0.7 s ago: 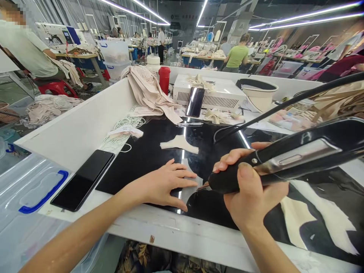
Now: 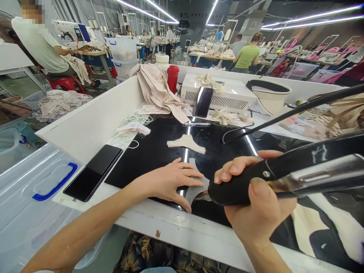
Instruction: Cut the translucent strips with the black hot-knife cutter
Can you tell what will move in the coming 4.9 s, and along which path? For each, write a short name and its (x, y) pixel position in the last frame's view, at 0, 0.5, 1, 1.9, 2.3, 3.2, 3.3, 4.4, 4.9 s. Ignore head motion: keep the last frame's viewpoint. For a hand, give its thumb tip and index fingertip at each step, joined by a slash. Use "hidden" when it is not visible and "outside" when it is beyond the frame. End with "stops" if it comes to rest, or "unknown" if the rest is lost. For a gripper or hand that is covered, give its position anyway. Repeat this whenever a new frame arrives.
black hot-knife cutter: (290, 174) (307, 173) (330, 160) (340, 167) (333, 169) (354, 177) (357, 169) (321, 153) (344, 133)
translucent strip: (195, 184) (204, 183) (213, 184) (210, 185) (210, 185) (207, 189) (207, 189) (206, 191) (203, 191)
left hand: (191, 213)/(209, 189) (192, 197)/(202, 182) (197, 203)/(205, 192) (203, 210)/(214, 196) (208, 214)/(213, 197) (208, 217)/(208, 199) (209, 216)/(214, 194) (209, 214)/(217, 186) (198, 182)/(199, 180)
right hand: (246, 173)/(261, 155) (264, 173)/(281, 155) (274, 157)/(296, 147) (271, 164)/(294, 152) (268, 168)/(289, 154) (295, 167)/(316, 155) (294, 162)/(317, 151) (277, 148)/(294, 141) (318, 166)/outside

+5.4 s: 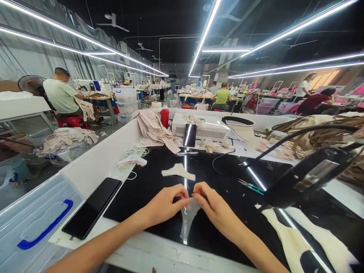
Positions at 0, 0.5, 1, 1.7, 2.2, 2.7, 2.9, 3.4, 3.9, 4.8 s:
translucent strip: (189, 214) (180, 169) stops
translucent strip: hidden hidden hidden hidden hidden hidden hidden (306, 233) (310, 222) (248, 258)
left hand: (190, 201)/(188, 202) (177, 165)/(176, 160) (176, 168)/(177, 163) (176, 164)/(175, 160) (204, 201)/(208, 198) (280, 267)/(272, 255) (275, 260)/(272, 252) outside/(280, 251) (289, 269)/(278, 240) (255, 236)/(251, 249)
right hand: (194, 192)/(195, 198) (186, 167)/(185, 171) (185, 171)/(184, 173) (187, 169)/(184, 168) unknown

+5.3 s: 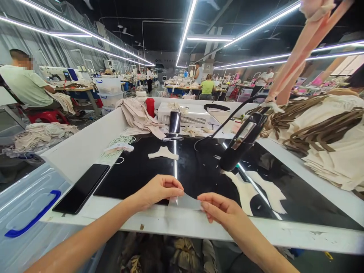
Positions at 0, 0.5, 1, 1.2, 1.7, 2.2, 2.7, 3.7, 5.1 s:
translucent strip: (187, 201) (180, 198) (176, 193) (185, 189) (176, 190) (186, 184) (183, 182) (182, 182) (191, 181)
left hand: (185, 193)/(182, 193) (175, 188)/(174, 191) (174, 181)/(174, 183) (180, 179)/(180, 181) (180, 171)/(182, 179) (176, 183)/(182, 184) (175, 183)/(179, 179) (174, 182)/(178, 179) (188, 186)/(195, 186)
right hand: (201, 200)/(196, 200) (196, 201)/(196, 208) (193, 199)/(193, 204) (198, 196)/(198, 202) (192, 187)/(191, 192) (210, 196)/(206, 198) (258, 180)/(257, 179) (255, 173)/(251, 175) (290, 173)/(286, 176)

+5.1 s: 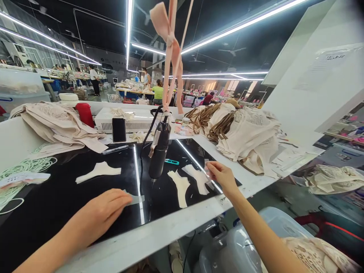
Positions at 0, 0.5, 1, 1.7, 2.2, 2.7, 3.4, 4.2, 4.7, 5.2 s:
translucent strip: (131, 199) (121, 200) (121, 200) (121, 200) (121, 200) (121, 200) (121, 200) (123, 200) (123, 201) (123, 196)
translucent strip: (209, 171) (211, 189) (144, 217) (113, 230) (99, 235) (112, 223) (122, 201) (123, 204) (123, 205) (124, 198)
left hand: (126, 207)/(135, 202) (181, 210)/(186, 211) (143, 214)/(135, 225) (98, 216)/(89, 236) (86, 245)/(89, 250) (109, 214)/(113, 213) (117, 201)/(118, 203) (114, 208)/(112, 217) (114, 209)/(112, 216) (122, 207)/(127, 206)
right hand: (206, 163)/(206, 165) (204, 175)/(201, 178) (152, 215)/(150, 215) (134, 227)/(154, 246) (138, 213)/(132, 223) (119, 211)/(125, 223) (131, 195)/(129, 199) (131, 199)/(129, 201) stops

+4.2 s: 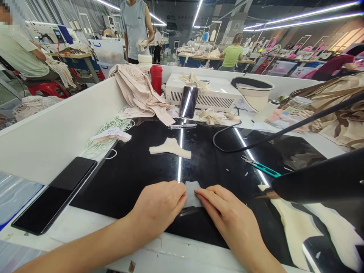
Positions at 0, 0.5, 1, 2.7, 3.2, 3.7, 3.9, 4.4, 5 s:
black hot-knife cutter: (324, 179) (324, 179) (324, 179) hidden hidden (294, 172) (311, 158) (296, 150) (288, 150)
translucent strip: (192, 191) (192, 191) (193, 187) hidden hidden (207, 209) stops
translucent strip: (192, 196) (191, 196) (194, 189) hidden hidden (207, 209) stops
left hand: (181, 195)/(179, 202) (181, 195)/(178, 202) (195, 203)/(197, 201) unknown

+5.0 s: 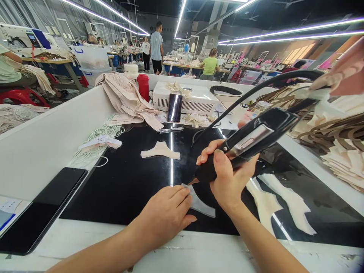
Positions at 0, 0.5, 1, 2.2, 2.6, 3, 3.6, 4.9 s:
black hot-knife cutter: (247, 144) (247, 143) (239, 142) (310, 174) (312, 178) (318, 179) (301, 175) (229, 151)
translucent strip: (197, 202) (198, 202) (197, 201) (196, 201) (187, 193) (186, 194) (187, 201) (174, 206)
translucent strip: (197, 202) (198, 202) (197, 201) (196, 201) (187, 193) (186, 194) (187, 201) (174, 206)
left hand: (197, 219)/(192, 200) (198, 219)/(192, 200) (198, 220)/(192, 200) (196, 215)/(197, 203) (210, 224)/(209, 216) (208, 225)/(208, 218) (168, 208)/(172, 194) (156, 196)/(162, 196)
right hand: (213, 149)/(236, 139) (210, 149)/(231, 141) (205, 148)/(224, 139) (266, 182)/(301, 159) (268, 187)/(304, 160) (273, 188)/(300, 166) (268, 186)/(288, 162) (179, 169)/(198, 143)

